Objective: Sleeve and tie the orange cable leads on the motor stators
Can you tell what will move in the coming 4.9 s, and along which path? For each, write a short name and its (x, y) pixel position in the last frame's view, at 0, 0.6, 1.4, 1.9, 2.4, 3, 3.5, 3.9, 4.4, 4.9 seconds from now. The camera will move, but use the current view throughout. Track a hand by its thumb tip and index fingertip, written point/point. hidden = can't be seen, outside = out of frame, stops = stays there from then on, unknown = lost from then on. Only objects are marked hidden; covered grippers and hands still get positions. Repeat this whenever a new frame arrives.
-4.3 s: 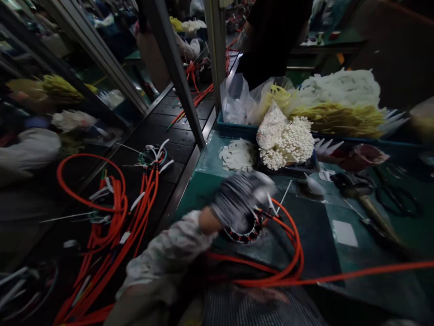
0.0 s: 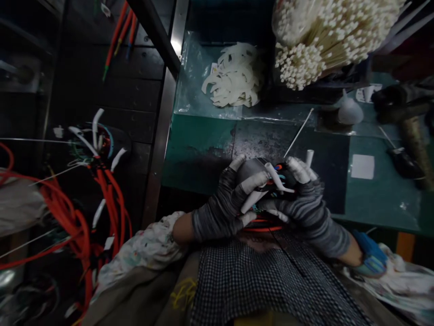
motor stator with orange cable leads: (261, 184) (261, 186) (260, 185) (268, 182) (267, 181) (266, 178) (253, 167) (255, 164) stops
small green circuit board: (254, 207) (255, 210) (255, 208) (267, 204) (263, 203) (264, 201) (263, 192) (263, 185) (262, 178) (263, 177)
left hand: (252, 210)/(267, 175) (253, 213)/(259, 180) (263, 212)/(254, 182) (263, 202)/(276, 173) (262, 202)/(272, 175) (262, 199)/(279, 171) (253, 178)/(263, 170) (269, 186)/(261, 178) (256, 185)/(263, 186) (262, 183)/(258, 184)

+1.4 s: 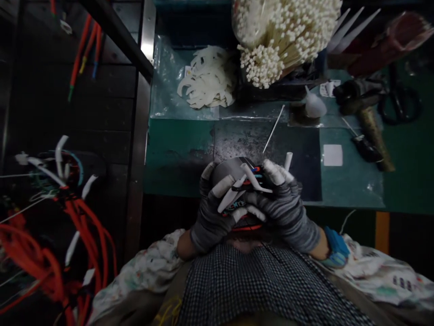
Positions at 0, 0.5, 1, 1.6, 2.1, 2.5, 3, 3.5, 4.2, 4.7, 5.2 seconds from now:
motor stator with orange cable leads: (239, 183) (247, 179) (247, 178) (244, 176) (232, 165) stops
small green circuit board: (236, 206) (247, 200) (245, 200) (244, 198) (243, 189) (243, 183) (243, 176) stops
left hand: (245, 209)/(232, 180) (245, 199)/(250, 169) (244, 199)/(248, 172) (244, 196)/(252, 167) (234, 177)/(242, 168) (248, 183)/(241, 176) (238, 183)/(244, 184) (244, 180)/(240, 182) stops

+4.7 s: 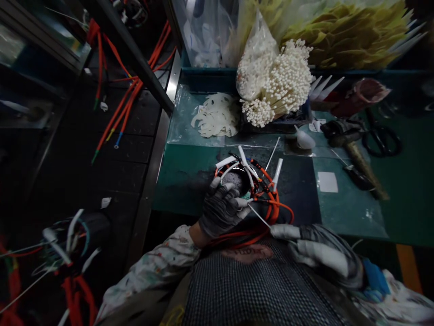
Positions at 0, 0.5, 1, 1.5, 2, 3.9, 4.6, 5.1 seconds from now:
left hand: (250, 203)/(243, 202) (248, 204)/(244, 204) (249, 203)/(245, 203) (244, 205)/(245, 205) (236, 202)/(244, 199) (236, 201)/(229, 200) (234, 202)/(230, 200) (235, 206)/(230, 201)

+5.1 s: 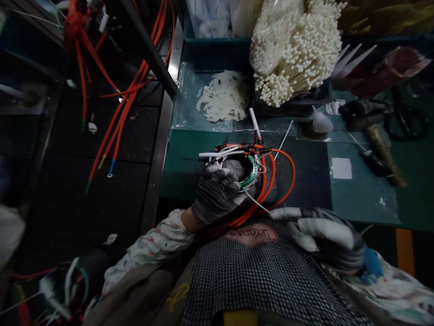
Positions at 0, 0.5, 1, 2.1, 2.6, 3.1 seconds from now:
motor stator with orange cable leads: (237, 173) (236, 174) (235, 175) hidden (238, 164) (249, 191)
small green circuit board: (250, 180) hidden hidden hidden (246, 175) (255, 203)
small translucent glue bottle: (321, 122) (321, 122) (321, 122) (330, 124) (297, 176) (268, 213)
thin white tie: hidden hidden hidden hidden (234, 190) (257, 229)

